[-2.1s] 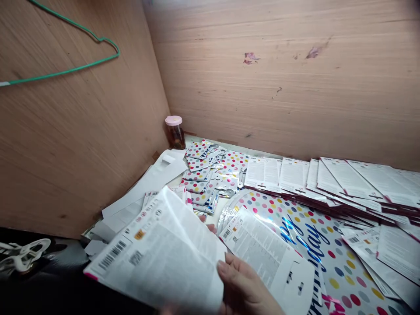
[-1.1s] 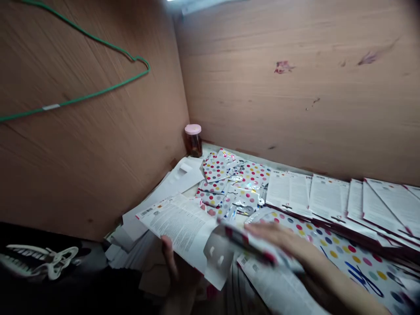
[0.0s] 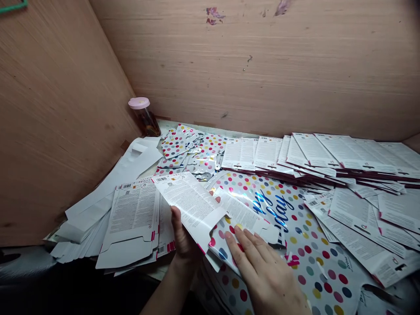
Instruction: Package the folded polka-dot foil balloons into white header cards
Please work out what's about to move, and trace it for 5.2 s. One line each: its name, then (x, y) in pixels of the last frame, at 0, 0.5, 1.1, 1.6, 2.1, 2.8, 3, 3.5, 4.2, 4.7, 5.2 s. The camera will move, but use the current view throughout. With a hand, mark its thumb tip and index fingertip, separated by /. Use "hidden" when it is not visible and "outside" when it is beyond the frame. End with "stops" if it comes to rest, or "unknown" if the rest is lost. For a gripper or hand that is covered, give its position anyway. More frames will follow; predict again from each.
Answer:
white header card sleeve: (194, 210) (200, 218) (243, 229) (235, 226) (235, 226) (236, 227) (235, 227) (236, 225) (236, 220) (240, 218) (255, 152)
folded polka-dot foil balloon: (226, 245) (216, 268) hidden hidden hidden hidden hidden hidden hidden hidden hidden
left hand: (171, 205)/(207, 192) (184, 212)/(213, 197) (232, 221)/(229, 206) (234, 284)/(236, 238) (235, 278)/(237, 238) (234, 281)/(239, 244) (233, 281)/(239, 244) (232, 279)/(238, 245) (226, 245)/(224, 243) (226, 252)/(237, 248) (223, 220)/(209, 204)
right hand: (249, 265)/(227, 237) (237, 271)/(220, 243) (246, 291)/(227, 273) (253, 249)/(247, 248) (254, 245)/(249, 251) (292, 253)/(285, 235) (286, 269)/(277, 241) (317, 303)/(305, 267) (251, 251)/(252, 250) (246, 255)/(240, 237) (266, 173)/(257, 160)

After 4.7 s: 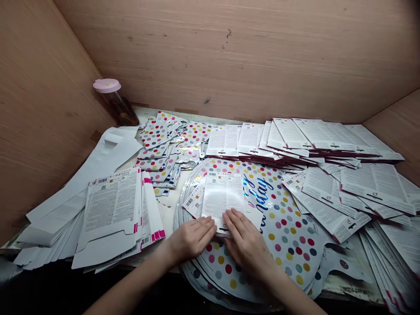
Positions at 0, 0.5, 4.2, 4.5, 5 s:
white header card sleeve: (223, 201) (237, 138) (222, 140) stops
white header card sleeve: (110, 216) (110, 216) hidden (199, 206) (201, 200)
bunch of folded polka-dot balloons: (158, 164) (158, 164) (251, 191) (263, 191) (263, 191)
folded polka-dot foil balloon: hidden hidden hidden (264, 173) (243, 242)
left hand: (210, 234)/(220, 229) (208, 206)/(193, 191) unknown
right hand: (229, 234)/(224, 219) (248, 157)/(239, 145) (268, 193)/(270, 177) (274, 186)/(265, 172) (254, 252)/(243, 225)

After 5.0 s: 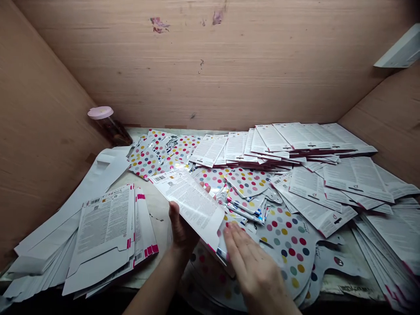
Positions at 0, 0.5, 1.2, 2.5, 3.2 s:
white header card sleeve: (192, 210) (213, 226) (224, 227) (223, 223) (240, 171)
left hand: (171, 198)/(194, 180) (196, 212)/(223, 201) (227, 289)/(227, 243) (218, 266)/(220, 266) (211, 232)/(190, 212)

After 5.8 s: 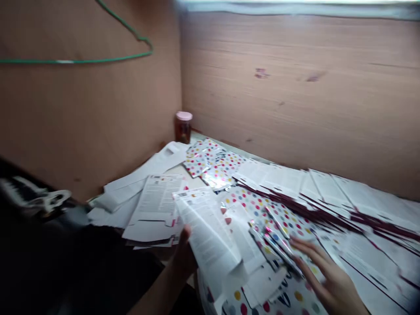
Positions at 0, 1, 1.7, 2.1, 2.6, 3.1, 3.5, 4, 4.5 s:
white header card sleeve: hidden (232, 227) (254, 256) (263, 253) (255, 250) (253, 249) (255, 251) (249, 246) (248, 252)
folded polka-dot foil balloon: (283, 252) (276, 271) hidden hidden hidden hidden hidden hidden hidden
right hand: (292, 258)/(288, 244) (276, 283)/(261, 254) unknown

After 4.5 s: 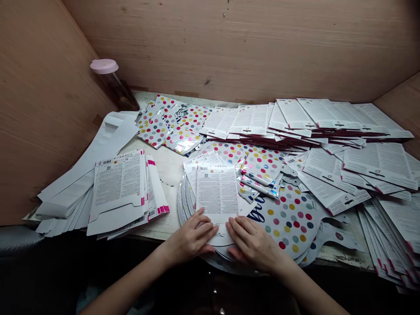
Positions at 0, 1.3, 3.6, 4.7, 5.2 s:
white header card sleeve: (218, 201) (216, 190) (214, 121) stops
white header card sleeve: (118, 191) (118, 191) (176, 200) (184, 186) (212, 203)
left hand: (215, 252)/(219, 228) (204, 222)/(214, 219) (148, 197)/(199, 167) (160, 181)/(194, 162) (193, 189)/(223, 175)
right hand: (230, 242)/(225, 226) (220, 219)/(211, 207) (215, 232)/(202, 225) (241, 216)/(226, 192) (223, 221)/(209, 202)

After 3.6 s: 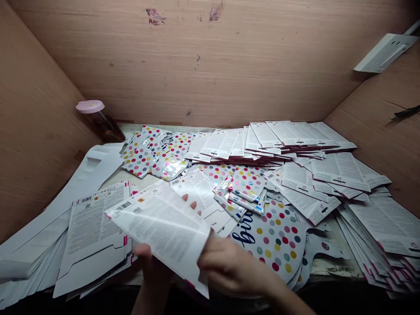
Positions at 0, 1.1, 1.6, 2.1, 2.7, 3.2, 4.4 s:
white header card sleeve: (164, 232) (172, 215) (202, 230) (212, 226) (212, 230) (211, 229) (215, 209)
left hand: (130, 239)/(184, 196) (144, 218)/(179, 190) (178, 221)/(208, 201) (201, 228)/(190, 203) (214, 293)/(216, 243) (213, 295)/(215, 243) (192, 230)/(182, 222)
right hand: (203, 266)/(190, 260) (228, 242)/(212, 218) (212, 250)/(196, 231) (234, 243)/(227, 241) (228, 242)/(225, 247) (229, 246)/(227, 246) (244, 220)/(247, 226)

